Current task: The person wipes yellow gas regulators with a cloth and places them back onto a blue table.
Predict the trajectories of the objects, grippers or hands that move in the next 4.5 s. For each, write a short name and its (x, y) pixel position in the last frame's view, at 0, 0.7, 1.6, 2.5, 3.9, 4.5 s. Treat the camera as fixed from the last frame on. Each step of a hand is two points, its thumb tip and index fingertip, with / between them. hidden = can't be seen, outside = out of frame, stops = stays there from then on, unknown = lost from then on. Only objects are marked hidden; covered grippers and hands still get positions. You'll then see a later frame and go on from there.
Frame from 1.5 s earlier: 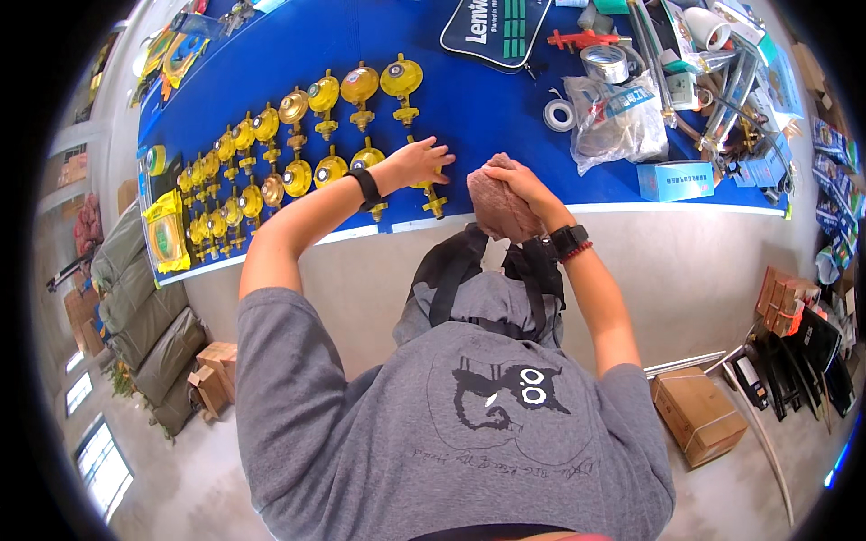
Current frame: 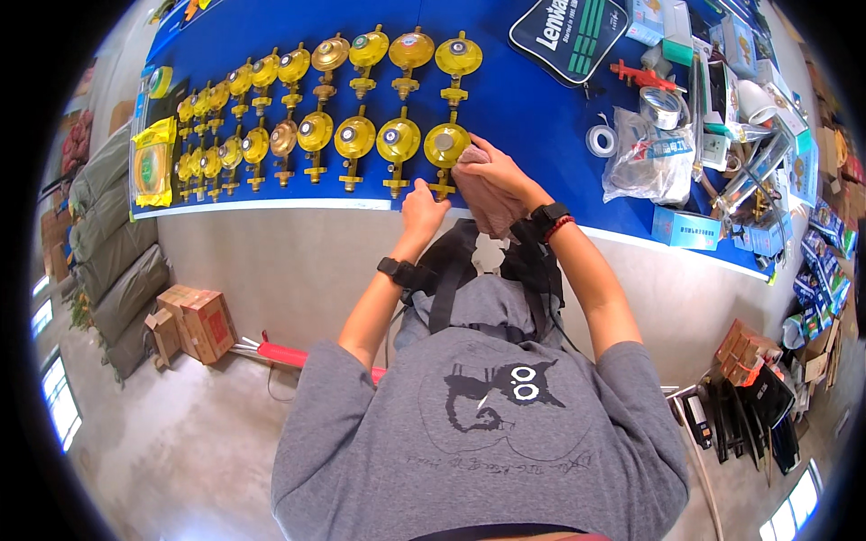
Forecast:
pinkish-brown cloth: (487, 196) (547, 104) (551, 72) (555, 179) (571, 189) (637, 272)
Lenwave paddle case: (568, 32) (568, 32) outside outside stops
small white tape roll: (601, 139) (601, 139) (601, 139) (603, 136) outside outside
silver foil tape roll: (659, 107) (659, 107) (659, 107) (659, 107) (659, 107) (689, 122)
left hand: (446, 201)/(426, 189) (505, 93)/(518, 62) (516, 16)/(531, 14) (589, 148)/(614, 125) (595, 123)/(621, 99) (689, 137)/(698, 132)
right hand: (462, 167)/(469, 136) (538, 129)/(535, 100) (526, 81)/(525, 51) (528, 193)/(527, 160) (554, 209)/(551, 181) (632, 290)/(646, 276)

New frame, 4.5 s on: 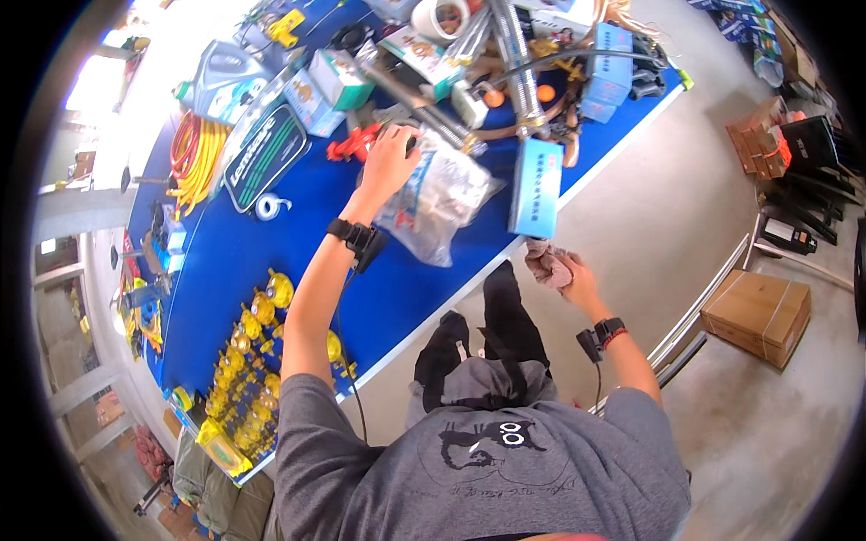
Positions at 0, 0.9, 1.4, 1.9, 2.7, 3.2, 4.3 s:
pinkish-brown cloth: (547, 262) (611, 220) (610, 223) (606, 228) (608, 139) (459, 176) (390, 263)
golden gas regulator: hidden hidden (531, 65) (550, 56) (496, 72) (399, 195) (325, 210)
left hand: (419, 149)/(418, 135) (535, 48)/(554, 40) (531, 49)/(538, 41) (537, 37)/(568, 33) (493, 88)/(489, 37) (408, 215)/(381, 167) (372, 280)/(332, 260)
right hand: (559, 279)/(556, 256) (619, 214)/(611, 212) (617, 215)/(610, 212) (611, 220)/(602, 215) (683, 149)/(628, 121) (455, 196)/(463, 156) (394, 242)/(388, 217)

